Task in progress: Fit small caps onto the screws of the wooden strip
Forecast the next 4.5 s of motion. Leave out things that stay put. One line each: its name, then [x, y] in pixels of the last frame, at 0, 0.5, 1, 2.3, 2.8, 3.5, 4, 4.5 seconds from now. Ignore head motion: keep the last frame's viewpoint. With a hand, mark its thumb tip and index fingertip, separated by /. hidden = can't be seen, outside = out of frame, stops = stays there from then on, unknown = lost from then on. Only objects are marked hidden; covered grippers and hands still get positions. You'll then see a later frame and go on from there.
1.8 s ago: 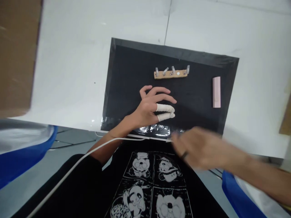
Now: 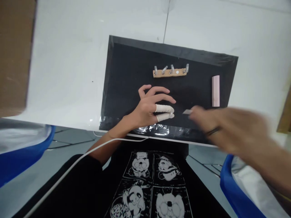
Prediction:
slim metal blade tool: [188, 112] [183, 115] [191, 108] [172, 125] stops
small translucent cap on metal stud: [173, 114] [172, 115] [172, 114] hidden [180, 71] [181, 70] stops
right hand: [187, 134]/[178, 136] [188, 135]/[180, 138] [193, 126]/[182, 124] [175, 127]/[170, 127] stops

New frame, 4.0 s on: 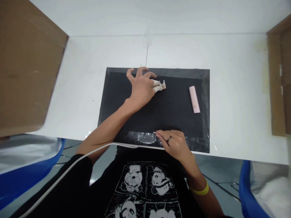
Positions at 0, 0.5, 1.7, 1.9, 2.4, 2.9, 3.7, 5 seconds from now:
slim metal blade tool: [156, 133] [156, 133] [129, 175] [173, 150] [171, 133] [164, 133] [161, 134] [195, 116]
left hand: [162, 87]/[158, 88] [166, 89]/[162, 75] [153, 104]/[164, 82] [126, 91]/[153, 77] [156, 88]/[159, 81] [161, 86]/[163, 86] [157, 83]/[159, 84] [95, 107]/[155, 94]
right hand: [158, 135]/[156, 134] [158, 135]/[156, 135] [132, 174]/[119, 170] [162, 150]/[153, 148] [168, 133]/[164, 133] [163, 133]/[159, 133] [161, 134]/[157, 134] [187, 119]/[182, 117]

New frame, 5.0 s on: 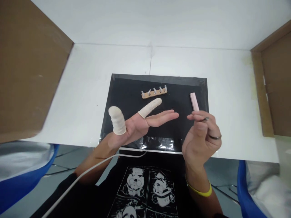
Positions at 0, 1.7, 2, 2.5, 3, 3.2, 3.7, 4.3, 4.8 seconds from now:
slim metal blade tool: [205, 119] [195, 100] [178, 99] [174, 100] [183, 96] [172, 95] [169, 96] [198, 99] [200, 104]
right hand: [197, 122]/[192, 120] [192, 107]/[187, 104] [179, 104]/[174, 103] [174, 105]/[169, 104] [181, 101]/[176, 101] [172, 99]/[169, 98] [171, 100]/[168, 100] [196, 103]/[192, 102] [198, 108]/[195, 108]

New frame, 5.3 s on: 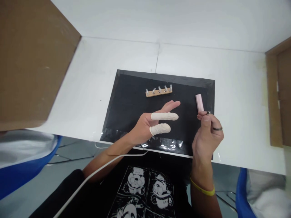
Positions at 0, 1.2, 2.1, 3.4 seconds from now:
slim metal blade tool: [208, 113] [185, 118] [185, 118] [177, 120]
small translucent cap on metal stud: [171, 88] [173, 89] [158, 118] [160, 117]
left hand: [173, 130]/[180, 119] [172, 91]/[170, 93] [159, 123]/[159, 114] [159, 116]/[161, 117]
right hand: [204, 116]/[202, 115] [185, 121]/[182, 119] [185, 121]/[183, 120] [178, 124]/[176, 122]

